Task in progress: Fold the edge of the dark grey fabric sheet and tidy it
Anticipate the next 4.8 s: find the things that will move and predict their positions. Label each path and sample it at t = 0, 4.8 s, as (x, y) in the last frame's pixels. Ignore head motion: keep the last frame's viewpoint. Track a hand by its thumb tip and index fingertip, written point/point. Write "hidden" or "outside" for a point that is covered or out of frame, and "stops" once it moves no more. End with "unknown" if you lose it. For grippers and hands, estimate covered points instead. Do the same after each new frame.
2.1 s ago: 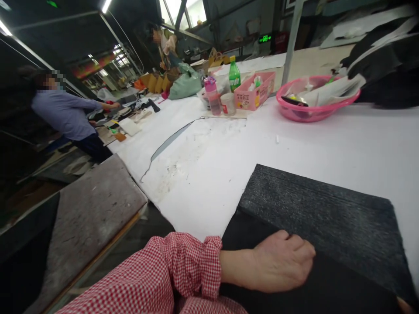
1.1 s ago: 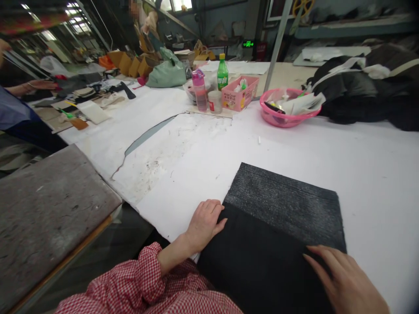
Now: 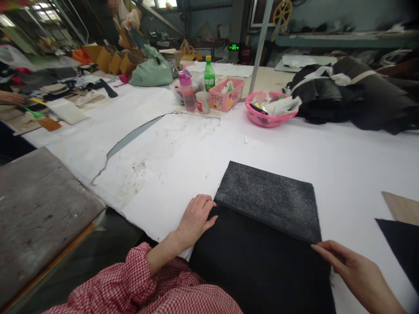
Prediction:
left hand: (214, 216)/(216, 208) (252, 229)/(251, 229)
right hand: (317, 251)/(320, 249) (280, 246)/(274, 234)

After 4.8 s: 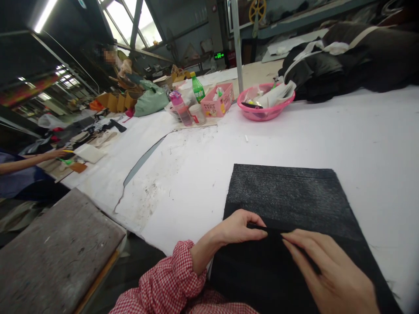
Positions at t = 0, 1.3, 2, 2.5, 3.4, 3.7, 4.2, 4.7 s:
right hand: (301, 251)/(292, 238) (275, 236)/(274, 237) (272, 235)/(274, 238) (281, 232)/(279, 228) (275, 236)/(271, 234) (273, 233)/(275, 237) stops

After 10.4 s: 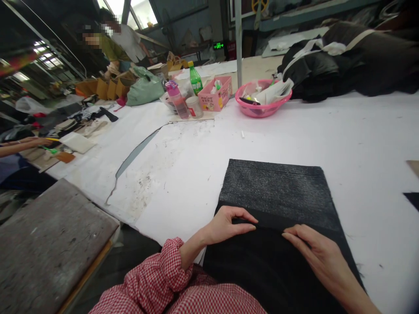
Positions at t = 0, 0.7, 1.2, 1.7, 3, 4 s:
left hand: (256, 228)/(258, 223) (253, 219)/(252, 224) (256, 224)/(255, 225) (257, 227)/(256, 226) (258, 226)/(262, 225) (260, 229)/(262, 229)
right hand: (285, 236)/(284, 237) (339, 242)/(346, 257) (335, 238)/(337, 230) (264, 228)/(259, 222) (262, 227)/(261, 228) (266, 230)/(265, 232)

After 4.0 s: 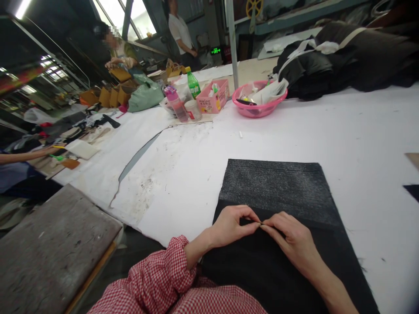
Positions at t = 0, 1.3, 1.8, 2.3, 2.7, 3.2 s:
dark grey fabric sheet: (278, 234) (281, 243) (280, 245) (280, 246) (289, 242) (277, 230)
right hand: (265, 226)/(265, 228) (272, 233)/(266, 229) unknown

